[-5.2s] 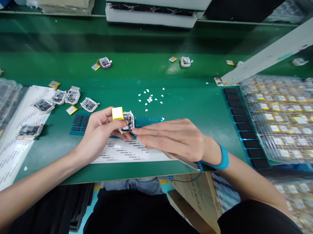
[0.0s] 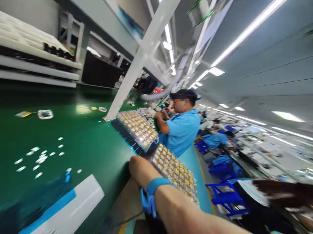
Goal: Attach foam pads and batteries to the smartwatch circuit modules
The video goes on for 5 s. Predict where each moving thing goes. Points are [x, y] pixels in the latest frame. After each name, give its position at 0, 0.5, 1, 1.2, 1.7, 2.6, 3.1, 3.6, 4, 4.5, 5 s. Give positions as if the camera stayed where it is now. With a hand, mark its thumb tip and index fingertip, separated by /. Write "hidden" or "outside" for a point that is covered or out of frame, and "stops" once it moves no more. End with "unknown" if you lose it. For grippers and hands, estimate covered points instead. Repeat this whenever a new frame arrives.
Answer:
metal tweezers: hidden outside outside outside outside [25, 202] outside outside outside [71, 191] [49, 198]

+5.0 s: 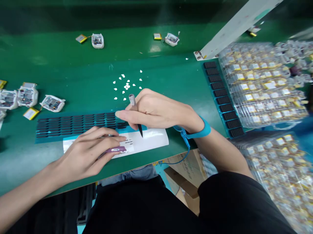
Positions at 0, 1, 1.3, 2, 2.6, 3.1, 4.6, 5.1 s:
purple smartwatch module with battery: [115, 150] [119, 148] [119, 148] [87, 132] [109, 138] [109, 139] [107, 138] [106, 139]
metal tweezers: [136, 116] [131, 112] [131, 115] [139, 85] [124, 107] [125, 106] [120, 109] [126, 116]
left hand: [134, 146]/[143, 144] [134, 144]/[143, 144] [134, 144]/[142, 144] [121, 130]/[121, 121] [134, 142]/[139, 122] [134, 143]/[138, 121] [127, 135]/[136, 121] [125, 140]/[136, 124]
right hand: [138, 114]/[161, 129] [140, 121]/[150, 130] [140, 127]/[152, 133] [146, 85]/[148, 98] [130, 113]/[136, 119] [130, 112]/[136, 119] [133, 98]/[133, 117] [136, 108]/[138, 129]

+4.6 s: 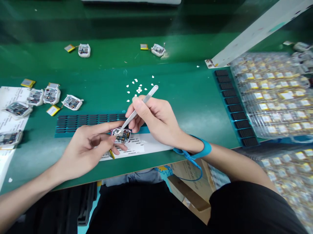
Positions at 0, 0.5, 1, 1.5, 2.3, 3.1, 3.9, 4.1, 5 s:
purple smartwatch module with battery: [122, 135] [121, 136] [120, 136] [118, 129] [130, 141] [89, 108] [103, 118] [104, 119] [92, 111]
metal tweezers: [138, 109] [145, 116] [153, 104] [145, 115] [167, 107] [154, 160] [138, 167] [133, 170] [150, 160]
small black foam strip: hidden hidden hidden hidden [129, 103] [109, 119] hidden hidden hidden
left hand: [140, 135]/[148, 122] [138, 139]/[148, 124] [136, 139]/[147, 124] [136, 127]/[142, 120] [144, 139]/[152, 139] [118, 108]/[112, 110] [128, 117]/[120, 123] [129, 118]/[121, 124] [130, 110]/[123, 100]
right hand: [153, 100]/[148, 117] [156, 109]/[153, 129] [182, 82]/[161, 108] [158, 119]/[153, 121] [162, 112]/[158, 109] [143, 147]/[137, 135] [137, 147]/[137, 138] [137, 152]/[134, 140] [143, 139]/[137, 129]

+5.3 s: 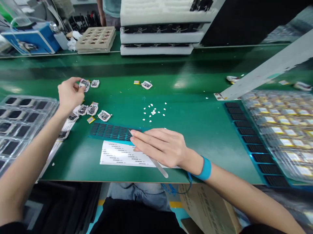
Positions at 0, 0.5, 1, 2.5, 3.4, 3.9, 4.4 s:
purple smartwatch module with battery: [84, 84] [80, 87] [76, 90] stops
white smartwatch module with battery: [95, 83] [95, 83] [111, 92] [138, 134] [138, 134] [140, 132] [141, 134]
metal tweezers: [154, 161] [151, 162] [153, 159] [146, 153] [156, 151] [149, 141] [147, 148]
left hand: [110, 86]/[106, 83] [117, 83]/[115, 79] [136, 90]/[131, 90] [155, 136]/[153, 134] [159, 134]/[163, 134] [159, 133]/[155, 130] [158, 136]/[154, 132]
right hand: [156, 146]/[153, 139] [154, 146]/[150, 141] [158, 142]/[158, 134] [165, 138]/[160, 137] [170, 132]/[161, 131] [173, 126]/[161, 124] [172, 132]/[165, 135]

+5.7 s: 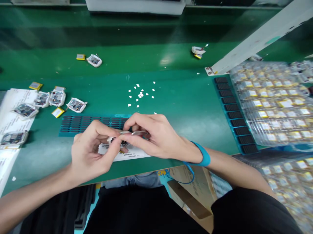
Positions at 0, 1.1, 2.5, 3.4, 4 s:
white smartwatch module with battery: [116, 140] [136, 154] [128, 140] [131, 135] [129, 137]
metal tweezers: [134, 133] [146, 109] [153, 101] [151, 104] [149, 108]
left hand: [140, 138]/[137, 137] [155, 155]/[159, 154] [148, 142]/[153, 138] [151, 143]/[158, 125] [148, 137]/[154, 128]
right hand: [142, 136]/[148, 132] [156, 110]/[163, 124] [165, 98]/[164, 109] [157, 105]/[157, 115] [157, 112]/[155, 120]

